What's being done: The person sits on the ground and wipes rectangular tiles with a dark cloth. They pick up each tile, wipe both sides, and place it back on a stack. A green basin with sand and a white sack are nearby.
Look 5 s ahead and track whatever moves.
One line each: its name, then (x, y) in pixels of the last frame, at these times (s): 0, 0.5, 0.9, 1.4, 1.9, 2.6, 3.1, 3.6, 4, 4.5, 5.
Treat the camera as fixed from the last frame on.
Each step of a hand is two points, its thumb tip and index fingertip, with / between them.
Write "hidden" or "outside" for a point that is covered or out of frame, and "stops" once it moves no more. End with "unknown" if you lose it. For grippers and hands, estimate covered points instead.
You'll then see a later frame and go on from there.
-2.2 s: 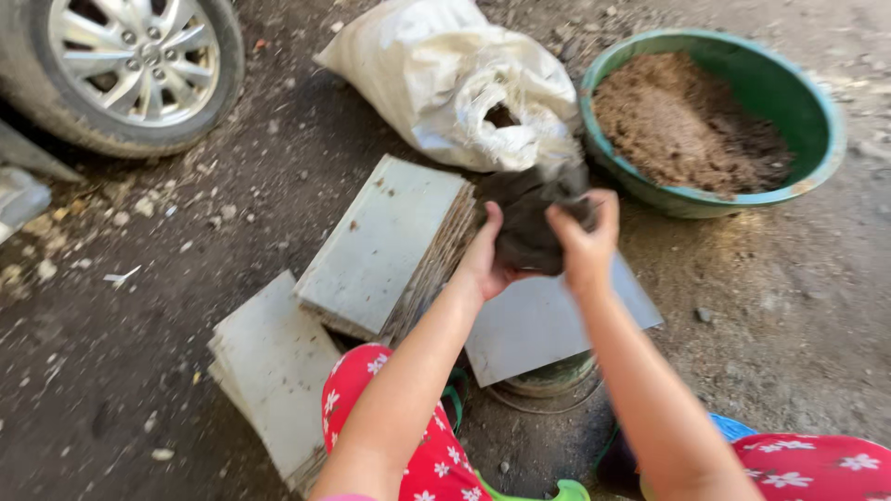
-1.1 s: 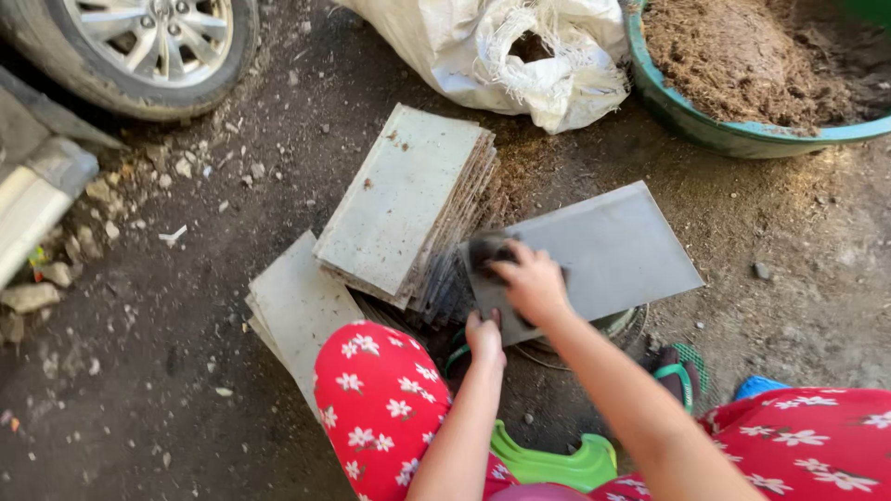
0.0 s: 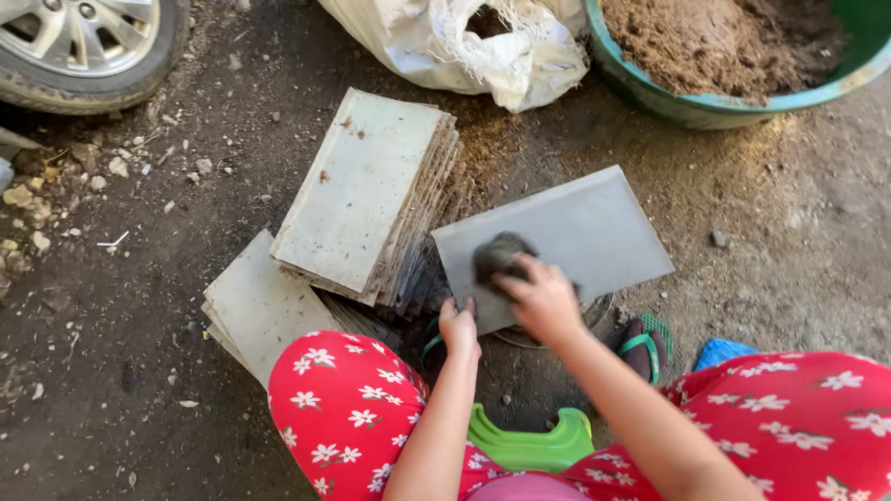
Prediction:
dark cloth: (504, 262) (711, 226) (706, 229) (690, 221) (543, 220) (610, 168) (709, 253) (516, 227) (736, 216) (716, 215) (629, 205)
grey rectangular tile: (554, 249) (549, 255) (540, 255) (518, 258) (529, 274) (530, 255) (535, 251) (533, 247) (528, 234) (558, 243) (544, 238)
left hand: (470, 297)/(467, 292) (564, 384)/(560, 387) (529, 226)/(534, 197) (556, 188)/(549, 158) (449, 243)/(423, 251) (438, 256)/(429, 268) (438, 263)/(429, 272) (434, 269)/(430, 279) (440, 247)/(441, 243) (513, 288)/(523, 283) (456, 286)/(448, 276)
right hand: (527, 293)/(509, 275) (706, 224)/(730, 196) (703, 225)/(735, 201) (689, 220)/(721, 198) (544, 241)/(534, 216) (608, 203)/(598, 184) (695, 245)/(694, 223) (538, 265)/(522, 253) (728, 214)/(746, 179) (711, 217)/(733, 184) (628, 230)/(623, 205)

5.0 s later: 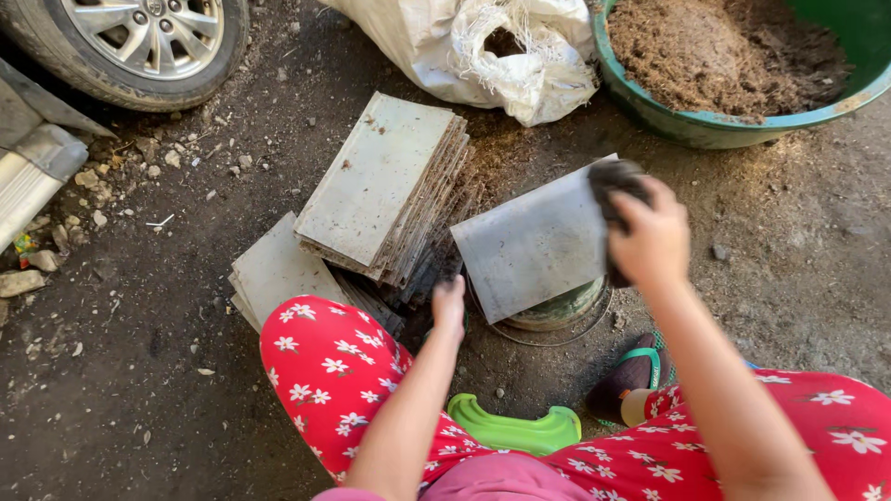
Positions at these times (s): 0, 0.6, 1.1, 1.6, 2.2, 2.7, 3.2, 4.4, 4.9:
dark cloth: (617, 202) (681, 205) (543, 204) (481, 269) (734, 226) (722, 213) (657, 202) (684, 234) (466, 243)
grey rectangular tile: (546, 241) (561, 247) (557, 256) (559, 251) (545, 256) (539, 266) (532, 240) (537, 273) (548, 265)
left hand: (459, 281)/(453, 273) (489, 302)/(496, 300) (482, 313)/(487, 308) (480, 316)/(485, 309) (603, 409)/(610, 408) (560, 197)/(552, 159) (460, 224)/(434, 229) (445, 284)/(442, 292) (446, 293)/(444, 301)
right hand: (616, 226)/(611, 202) (665, 209)/(661, 194) (562, 228)/(553, 221) (487, 295)/(487, 288) (738, 232)/(732, 206) (727, 225)/(723, 195) (657, 212)/(649, 186) (666, 258)/(663, 242) (481, 271)/(474, 265)

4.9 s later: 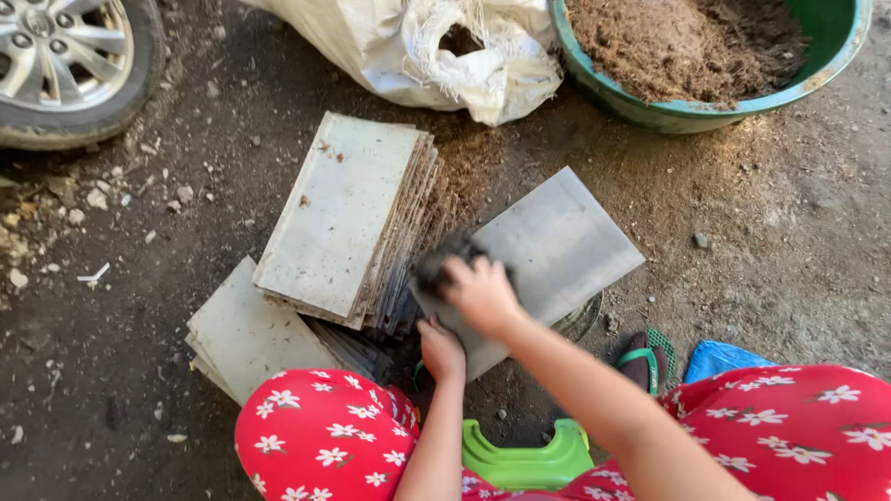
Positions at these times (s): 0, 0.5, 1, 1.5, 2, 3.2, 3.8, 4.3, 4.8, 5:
dark cloth: (448, 267) (674, 183) (419, 226) (641, 164) (645, 197) (678, 103) (613, 211) (445, 257) (651, 162) (489, 271)
grey rectangular tile: (532, 270) (535, 278) (553, 204) (496, 230) (511, 209) (524, 195) (474, 195) (552, 242) (541, 262) (548, 257)
left hand: (431, 316)/(430, 323) (433, 269)/(436, 270) (422, 266)/(419, 255) (396, 274)/(396, 265) (402, 269)/(404, 261) (515, 145)/(499, 142) (417, 150)/(413, 158) (444, 268)/(453, 261) (452, 293)/(458, 291) (452, 294)/(458, 289)
right hand: (469, 296)/(460, 289) (668, 191)/(659, 165) (457, 265)/(431, 247) (647, 158)/(661, 124) (640, 161)/(638, 138) (683, 90)/(688, 39) (619, 198)/(621, 170) (478, 279)/(461, 272) (640, 199)/(635, 180) (504, 305)/(491, 297)

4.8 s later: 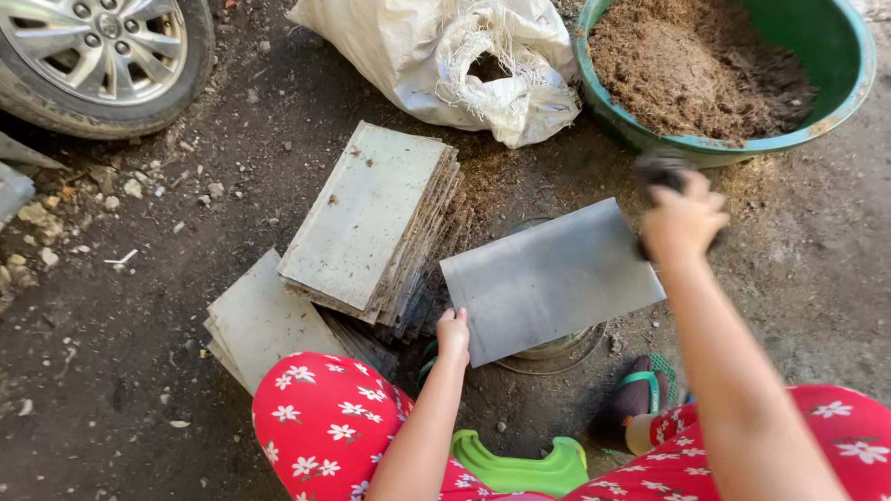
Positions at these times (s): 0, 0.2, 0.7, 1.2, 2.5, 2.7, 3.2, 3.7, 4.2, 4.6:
dark cloth: (664, 188) (502, 282) (642, 360) (554, 394) (554, 394) (554, 394) (543, 391) stops
grey rectangular tile: (551, 281) (558, 276) (557, 272) (641, 230) hidden hidden hidden hidden hidden hidden
dirt-speckled grey rectangular tile: (362, 213) (362, 213) (362, 213) (362, 213) (362, 213) (358, 218) (356, 207) (361, 206) (369, 220) (384, 238)
left hand: (463, 304)/(469, 303) (463, 304)/(469, 301) (465, 296)/(478, 297) (527, 291)/(530, 275) (267, 251)/(258, 252) (284, 253)/(282, 254) (292, 261)/(278, 267) (288, 259)/(273, 269) (325, 276)/(307, 277) (364, 292)/(332, 296)
right hand: (652, 223)/(648, 206) (514, 316)/(502, 307) (623, 332)/(629, 314) (661, 289)/(670, 266) (780, 436)/(821, 436) (700, 373)/(748, 352) (531, 423)/(558, 354) (539, 405)/(560, 363) stops

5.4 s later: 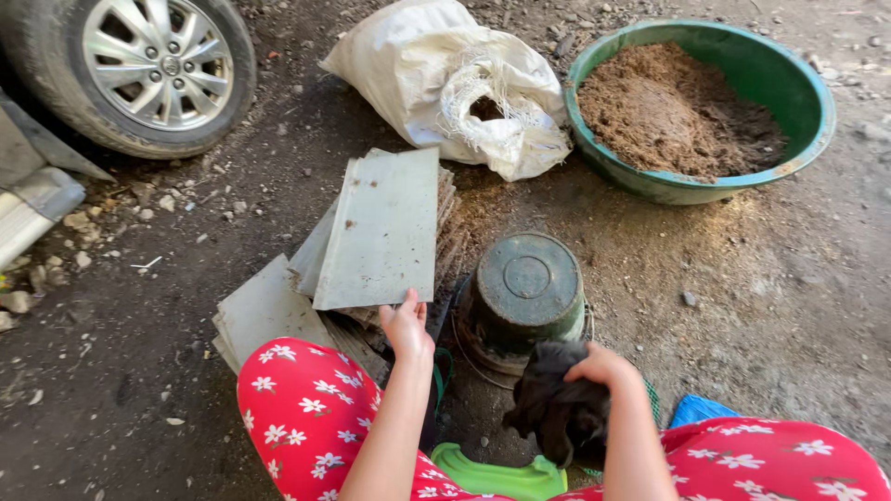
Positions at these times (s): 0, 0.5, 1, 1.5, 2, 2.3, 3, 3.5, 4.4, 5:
dark cloth: (560, 404) (614, 337) (618, 334) (587, 253) (500, 277) (699, 233) (473, 272) (542, 210) (656, 274) (595, 276)
dirt-speckled grey rectangular tile: (380, 228) (479, 195) (442, 195) (496, 284) (528, 286) (528, 288) (553, 302) (538, 314) (510, 269) (526, 300)
left hand: (411, 288)/(395, 280) (443, 253)/(440, 243) (399, 235)/(398, 227) (456, 331)/(456, 326) (457, 342)/(454, 336) (459, 334)/(455, 326) (466, 337)/(464, 329) (470, 344)/(469, 338) (470, 315)/(458, 299) (494, 300)/(493, 295)
right hand: (563, 377)/(578, 348) (627, 341)/(651, 304) (634, 337)/(669, 301) (609, 270)/(634, 228) (484, 319)/(488, 289) (695, 241)/(709, 228) (498, 279)/(481, 268) (563, 257)/(547, 250) (675, 270)/(674, 236) (614, 261)/(607, 235)

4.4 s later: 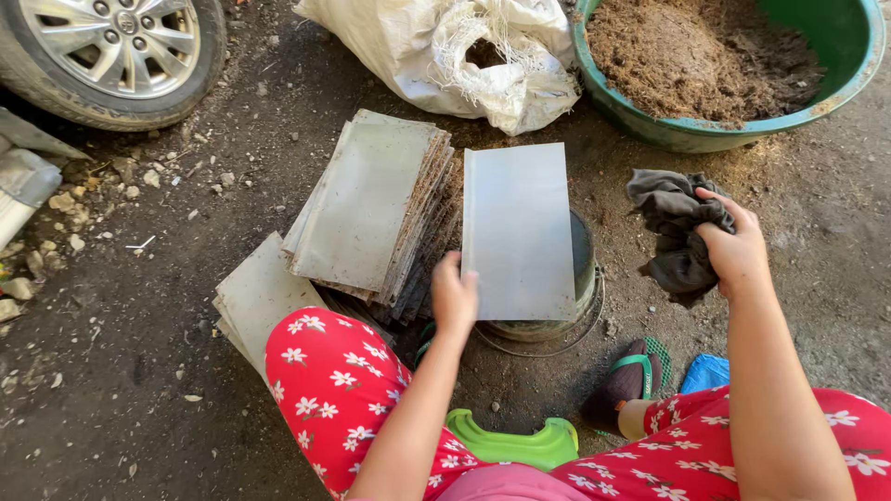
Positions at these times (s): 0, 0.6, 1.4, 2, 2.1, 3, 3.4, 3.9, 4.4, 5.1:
dark cloth: (678, 234) (614, 241) (683, 220) (497, 231) (568, 194) (668, 263) (677, 251) (691, 236) (534, 196) (650, 136)
dirt-speckled grey rectangular tile: (518, 231) (534, 262) (539, 254) (537, 263) (527, 269) (518, 253) (525, 151) (562, 212) (521, 216) (543, 198)
left hand: (478, 283)/(464, 267) (502, 267)/(501, 261) (456, 278)/(453, 280) (447, 275)/(448, 270) (448, 276)/(450, 274) (438, 264)/(439, 258) (433, 201)/(432, 196) (454, 263)/(457, 255) (455, 264)/(454, 258) (464, 265)/(460, 262)
right hand: (699, 228)/(699, 190) (634, 224)/(626, 194) (677, 232)/(688, 219) (503, 248)/(489, 237) (564, 224)/(551, 212) (665, 264)/(670, 242) (698, 238)/(703, 217) (713, 224)/(721, 196) (550, 227)/(533, 210) (653, 129)/(664, 97)

